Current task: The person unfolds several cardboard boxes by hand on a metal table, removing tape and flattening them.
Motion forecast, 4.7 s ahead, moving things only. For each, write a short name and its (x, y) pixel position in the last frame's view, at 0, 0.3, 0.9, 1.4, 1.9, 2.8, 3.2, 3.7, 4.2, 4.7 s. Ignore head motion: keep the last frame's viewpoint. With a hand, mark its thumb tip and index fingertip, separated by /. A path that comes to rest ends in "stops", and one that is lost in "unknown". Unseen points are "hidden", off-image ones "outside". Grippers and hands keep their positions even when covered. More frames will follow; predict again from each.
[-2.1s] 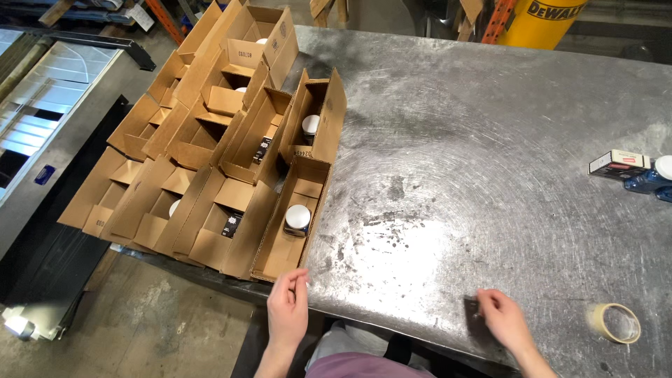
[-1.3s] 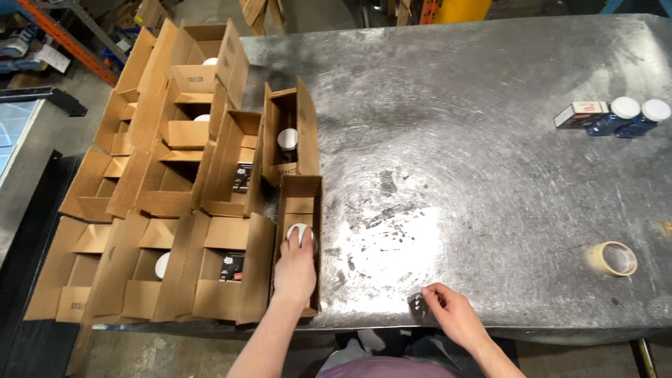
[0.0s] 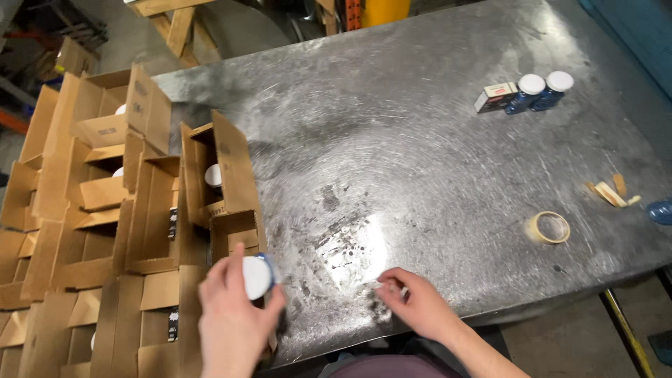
blue jar with white lid: (258, 277) (366, 269) (485, 192) (520, 125) (512, 121) stops
narrow cardboard box: (239, 273) (239, 273) (239, 273) (233, 259) (236, 285) (274, 287) (334, 271) (357, 278) (358, 290) (351, 275)
strip of masking tape: hidden hidden hidden hidden hidden hidden (371, 253) (379, 265) (372, 274) (377, 270)
left hand: (278, 288)/(241, 247) (380, 288)/(355, 241) (302, 273)/(266, 249) (271, 281)/(238, 264) (261, 283)/(242, 273) (299, 281)/(289, 263) (292, 267)/(292, 245) (332, 279)/(307, 264) (313, 284)/(323, 287) (326, 283)/(323, 263)
right hand: (380, 291)/(377, 283) (367, 306)/(367, 247) (473, 203)/(501, 188) (508, 129)/(535, 122) (501, 123)/(546, 117) (363, 251)/(357, 246) (390, 253)/(344, 270) (384, 273)/(369, 262) (376, 258)/(383, 211) (366, 210)/(361, 192)

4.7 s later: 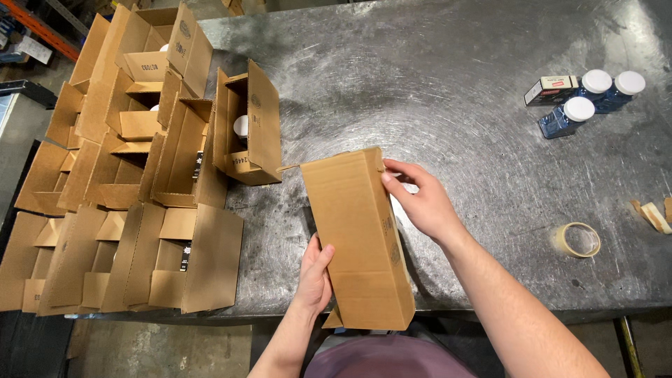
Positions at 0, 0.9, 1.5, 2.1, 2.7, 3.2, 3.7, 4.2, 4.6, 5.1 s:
narrow cardboard box: (357, 242) (388, 231) (377, 225) (384, 222) (375, 214) (368, 214) (368, 219) (378, 220) stops
strip of masking tape: (385, 243) (399, 234) (395, 221) (394, 217) (399, 201) (433, 195) (497, 197) (499, 226) (480, 238) (471, 247)
left hand: (332, 246)/(332, 228) (351, 298)/(315, 200) (352, 279)/(326, 206) (353, 275)/(320, 206) (349, 267)/(311, 200) (340, 269)/(292, 201) (337, 273)/(297, 205) (340, 270)/(301, 201) stops
right hand: (384, 179)/(384, 161) (362, 285)/(343, 210) (361, 244)/(354, 232) (368, 234)/(365, 228) (378, 227)/(373, 226) (481, 173)/(480, 169) (574, 170)/(575, 171) (541, 200)/(564, 177) (495, 220)/(495, 197) (454, 228)/(456, 230)

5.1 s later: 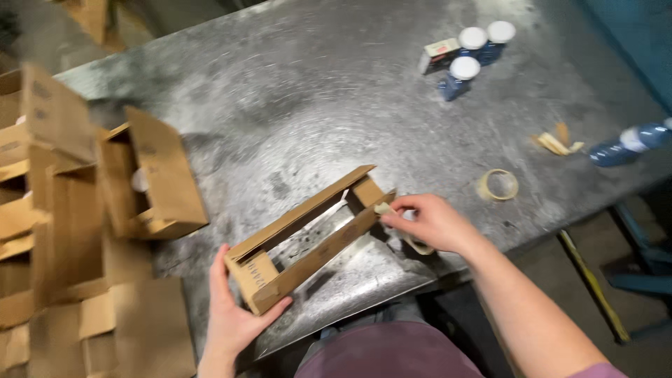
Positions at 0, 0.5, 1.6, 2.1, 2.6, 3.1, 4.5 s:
narrow cardboard box: (308, 239) (309, 241) (316, 236) (319, 253) (317, 267) (343, 290) (349, 302)
strip of masking tape: (404, 231) (485, 184) (519, 171) stops
left hand: (286, 303)/(223, 246) (290, 298)/(231, 242) (291, 294)/(231, 244) (260, 334)/(212, 261) (264, 363)/(194, 299) outside/(259, 321) (216, 312)/(222, 309)
right hand: (382, 220)/(386, 220) (482, 190)/(478, 189) (404, 199)/(393, 183) (378, 247)/(383, 189) (392, 271)/(379, 206) (409, 289)/(376, 235) (440, 220)/(434, 239)

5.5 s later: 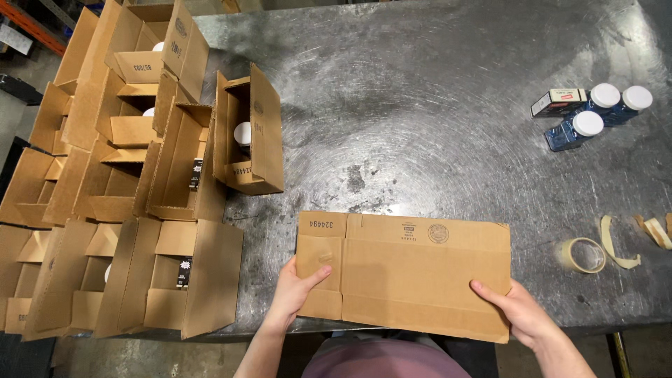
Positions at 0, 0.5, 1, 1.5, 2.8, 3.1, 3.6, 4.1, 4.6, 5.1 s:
narrow cardboard box: (404, 273) (405, 150) (386, 127) (374, 127) (376, 122) stops
narrow cardboard box: (249, 132) (249, 132) (249, 132) (249, 132) (247, 131) (248, 132) (262, 155) (275, 202) (254, 202) (260, 201)
blue jar with white lid: (244, 135) (244, 135) (244, 135) (244, 135) (244, 135) (246, 134) (260, 163) (269, 206) (261, 204) (271, 207)
left hand: (330, 269)/(322, 254) (303, 251)/(291, 243) (302, 278)/(291, 273) (311, 286)/(299, 276) (276, 175)/(251, 166) (274, 168)/(258, 167) (289, 198)/(281, 195) (314, 251)/(300, 241) (271, 222)/(265, 205) (288, 215)/(278, 194)
right hand: (475, 288)/(469, 276) (454, 175)/(452, 169) (421, 133)/(442, 115) (377, 151)/(389, 134) (372, 164)/(377, 134) (369, 167)/(372, 138) (278, 171)/(295, 168) (295, 216)/(303, 198) (260, 220)/(275, 194) (273, 214)/(287, 195)

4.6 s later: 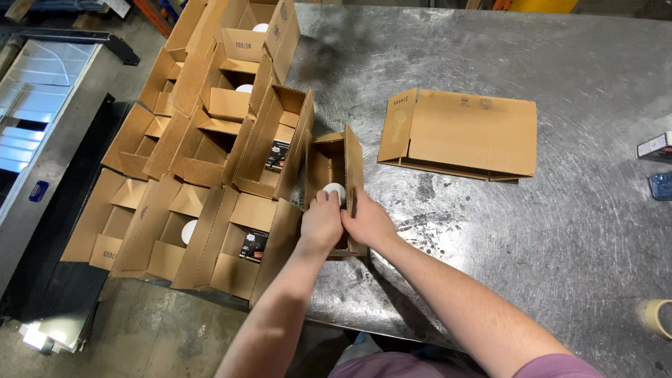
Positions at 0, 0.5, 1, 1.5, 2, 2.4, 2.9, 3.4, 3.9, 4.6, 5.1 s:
narrow cardboard box: (336, 193) (340, 194) (349, 184) (374, 196) (378, 190) (360, 191) (353, 193) (358, 189) (399, 202) (433, 252) (457, 260)
blue jar with white lid: (334, 195) (337, 200) (347, 203) (475, 249) (630, 293) outside outside outside stops
strip of masking tape: hidden hidden hidden hidden hidden hidden hidden hidden hidden (442, 244) (474, 252)
left hand: (338, 215)/(335, 197) (350, 211)/(345, 189) (358, 222)/(337, 180) (458, 266)/(437, 214) (391, 251)/(375, 217) (370, 249)/(351, 220) (367, 249)/(347, 239) (372, 245)/(357, 254) (362, 290)/(349, 288) (349, 257)/(370, 261) (370, 267)/(393, 268)
right hand: (340, 213)/(353, 189) (352, 208)/(364, 192) (360, 233)/(365, 182) (444, 271)/(474, 223) (590, 296)/(632, 282) outside outside outside (481, 265)/(455, 254) (510, 292)/(527, 264) (445, 338)/(452, 332)

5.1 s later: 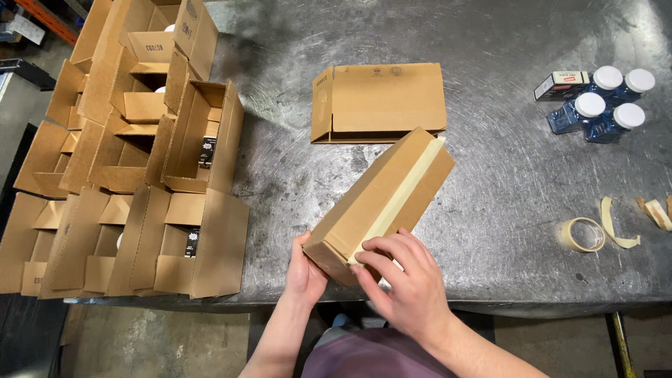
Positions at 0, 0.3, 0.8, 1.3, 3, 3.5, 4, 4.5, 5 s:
narrow cardboard box: (379, 206) (383, 210) (371, 223) (341, 254) hidden hidden hidden (381, 260) (385, 254)
strip of masking tape: (399, 200) (411, 193) (418, 197) (501, 188) (647, 264) (639, 253) (647, 243) stops
left hand: (308, 232)/(330, 230) (310, 234)/(331, 231) (299, 233)/(320, 234) (275, 247)/(295, 249) unknown
right hand: (357, 265)/(362, 258) (378, 253)/(376, 253) (466, 191)/(460, 191) (589, 164)/(584, 167) outside outside (617, 240)/(628, 232) (466, 223)/(442, 220) (448, 240)/(438, 235)

